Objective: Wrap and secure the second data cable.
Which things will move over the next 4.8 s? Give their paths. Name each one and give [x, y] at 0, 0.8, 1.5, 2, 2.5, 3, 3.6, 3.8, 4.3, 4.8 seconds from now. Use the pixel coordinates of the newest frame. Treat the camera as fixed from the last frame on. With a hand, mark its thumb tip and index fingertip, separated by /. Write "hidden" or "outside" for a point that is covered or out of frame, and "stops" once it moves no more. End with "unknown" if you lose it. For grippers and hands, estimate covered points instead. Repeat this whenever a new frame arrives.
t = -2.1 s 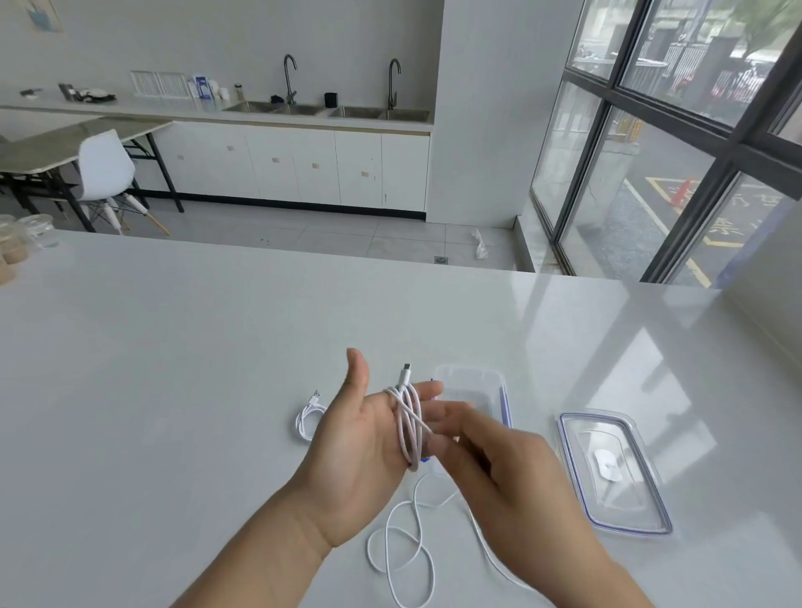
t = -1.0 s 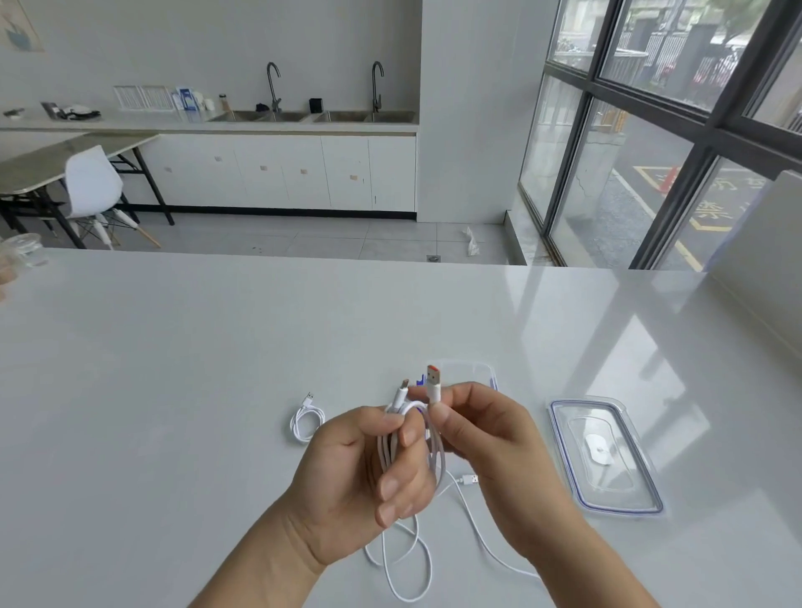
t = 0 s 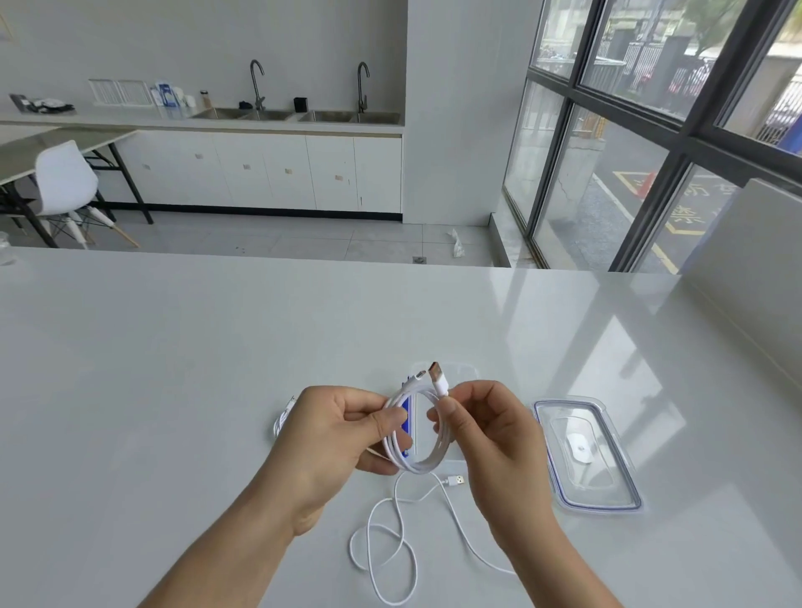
white USB data cable: [417, 429] [440, 441] [427, 424] [430, 458] [430, 460] [435, 454] [431, 447] [434, 452] [435, 461] [422, 450]
left hand: [399, 410]/[408, 423] [420, 423]/[436, 429] [401, 419]/[411, 427] [415, 441]/[424, 454] [416, 442]/[430, 457] [429, 445]/[426, 409] [421, 435]/[429, 423] [422, 440]/[433, 424] [422, 446]/[433, 432] [412, 438]/[417, 420]
right hand: [446, 402]/[446, 409] [443, 423]/[461, 418] [493, 412]/[507, 407] [456, 442]/[442, 428] [448, 450]/[451, 442] [450, 438]/[455, 435] [438, 430]/[457, 435] [434, 432]/[459, 422] [447, 431]/[453, 439] [460, 426]/[445, 429]

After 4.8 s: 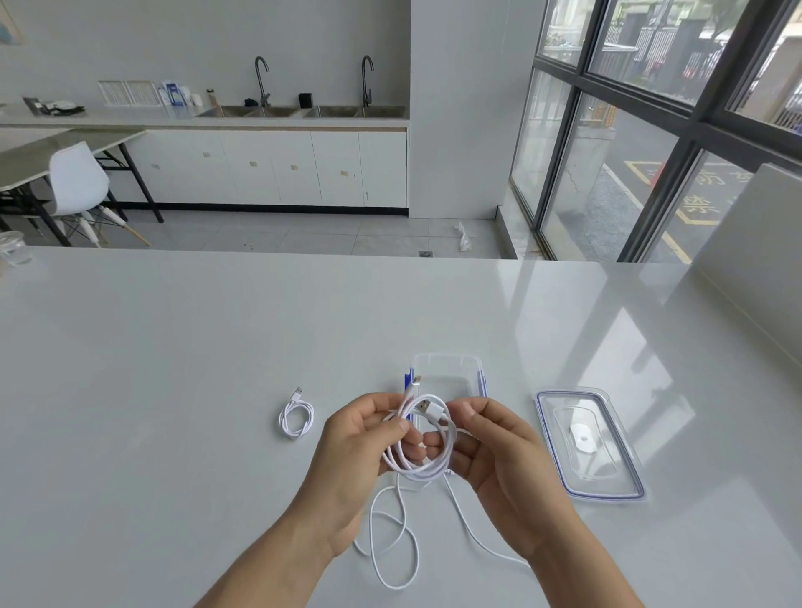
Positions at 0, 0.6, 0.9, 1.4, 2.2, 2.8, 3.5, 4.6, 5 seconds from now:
white USB data cable: [419, 436] [407, 447] [410, 446] [430, 458] [421, 451] [425, 461] [390, 453] [264, 465] [269, 464]
left hand: [408, 424]/[414, 407] [392, 413]/[414, 408] [389, 409]/[416, 399] [410, 419]/[423, 435] [403, 435]/[409, 436] [408, 443]/[415, 437] [359, 447]/[367, 436] [252, 474]/[256, 455] [248, 470]/[265, 450]
right hand: [456, 412]/[442, 415] [433, 441]/[435, 442] [439, 436]/[433, 424] [423, 454]/[443, 438] [459, 425]/[465, 409] [440, 410]/[419, 402] [417, 444]/[411, 450] [292, 465]/[285, 472] [293, 463]/[292, 471]

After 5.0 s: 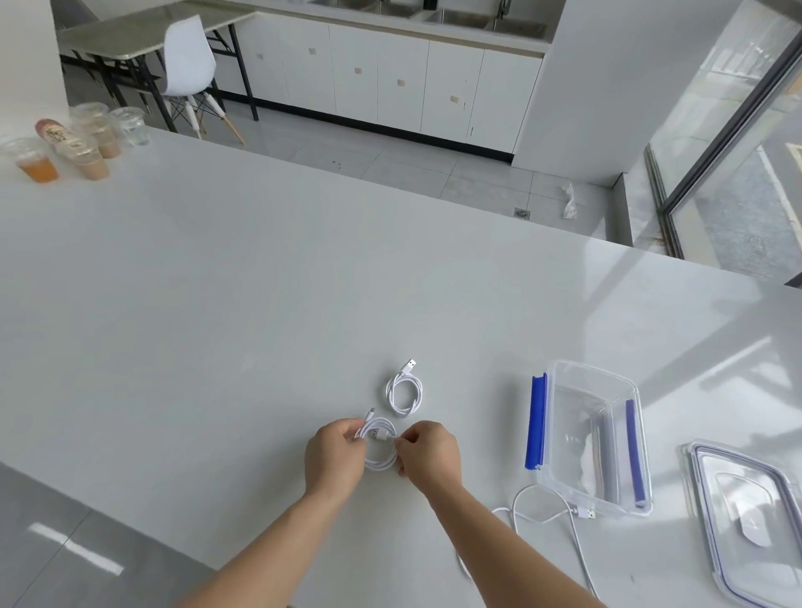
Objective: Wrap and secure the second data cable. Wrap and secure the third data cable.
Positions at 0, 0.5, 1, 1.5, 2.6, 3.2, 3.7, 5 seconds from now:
white USB data cable: [378, 443] [378, 442] [384, 444] [395, 457] stops
white USB data cable: [529, 516] [529, 516] [529, 516] [529, 516] [514, 527] [547, 557] [569, 555] [617, 499]
left hand: [357, 443]/[375, 425] [352, 443]/[358, 421] [362, 464]/[372, 433] [454, 496]/[461, 462] [487, 491]/[506, 499] [526, 432]/[553, 450] [559, 428]/[573, 454] [631, 461]/[674, 478]
right hand: [402, 447]/[400, 455] [402, 444]/[406, 450] [437, 450]/[430, 454] [557, 509]/[548, 510] [639, 607]/[634, 586] [564, 577]/outside [591, 577]/[594, 592] [674, 550]/[679, 597]

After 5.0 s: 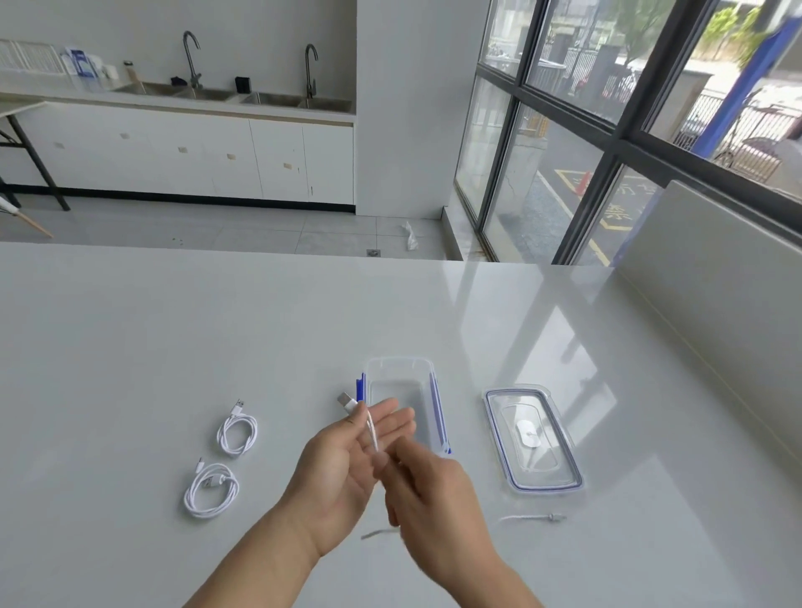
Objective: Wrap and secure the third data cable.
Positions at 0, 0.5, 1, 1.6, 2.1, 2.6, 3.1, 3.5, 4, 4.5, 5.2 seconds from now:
white USB data cable: [375, 441] [371, 490] [364, 476] [353, 442] [357, 489] [355, 447] [365, 436] [373, 474] [371, 469] [375, 433] [372, 453]
left hand: [364, 405]/[401, 408] [401, 458]/[413, 499] [389, 441]/[407, 468] [324, 377]/[382, 396] [331, 390]/[418, 487] [323, 374]/[412, 425] [302, 363]/[397, 379] [334, 373]/[429, 441] [339, 387]/[420, 434] [317, 361]/[403, 385] [378, 482]/[379, 472]
right hand: [376, 451]/[391, 484] [414, 486]/[425, 492] [396, 430]/[408, 456] [384, 483]/[403, 506] [402, 469]/[415, 482] [370, 437]/[365, 443] [382, 491]/[390, 511] [411, 425]/[421, 434] [388, 416]/[389, 419] [400, 489]/[391, 493] [396, 435]/[370, 443]

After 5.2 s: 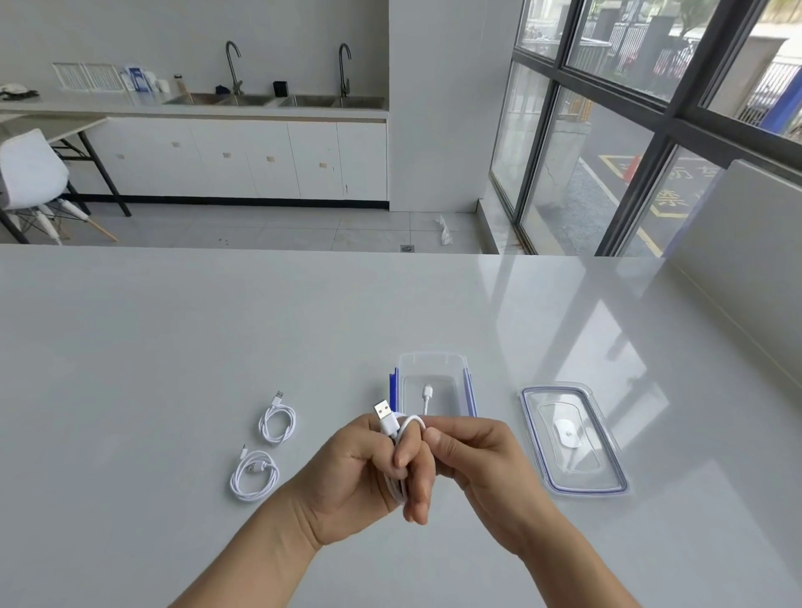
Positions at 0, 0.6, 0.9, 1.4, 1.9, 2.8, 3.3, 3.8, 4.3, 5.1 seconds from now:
white USB data cable: [400, 445] [417, 421] [417, 421] [427, 406] [453, 409] [461, 419] [451, 429] [441, 401] [457, 424] [450, 429]
left hand: [407, 475]/[407, 464] [439, 437]/[457, 439] [440, 440]/[459, 441] [422, 410]/[438, 414] [435, 399]/[445, 413] [442, 411]/[452, 430] [437, 415]/[441, 431] [419, 395]/[432, 410] [435, 412]/[442, 429] [428, 422]/[434, 445]
right hand: [425, 429]/[399, 436] [433, 405]/[427, 399] [438, 411]/[428, 406] [448, 403]/[442, 395] [487, 402]/[470, 391] [499, 429]/[470, 443] [465, 440]/[458, 402] [521, 384]/[512, 372] [473, 416]/[463, 416] [518, 380]/[509, 378]

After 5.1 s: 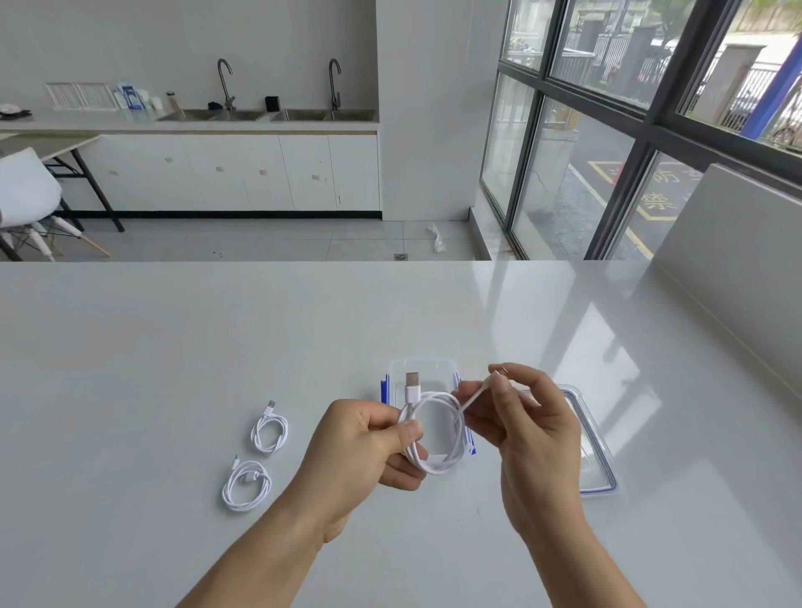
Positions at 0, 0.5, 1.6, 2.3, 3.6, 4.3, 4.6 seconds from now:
white USB data cable: [434, 430] [433, 449] [426, 472] [415, 481] [362, 469] [356, 478] [360, 479]
left hand: [412, 424]/[418, 447] [416, 435]/[418, 459] [411, 453]/[417, 472] [409, 462]/[415, 486] [352, 462]/[356, 475] [342, 465]/[344, 482] [348, 467]/[352, 482]
right hand: [497, 380]/[489, 379] [445, 417]/[441, 396] [425, 451]/[431, 432] [416, 440]/[414, 433] [375, 452]/[386, 482] [385, 445]/[363, 434] [369, 448]/[361, 439]

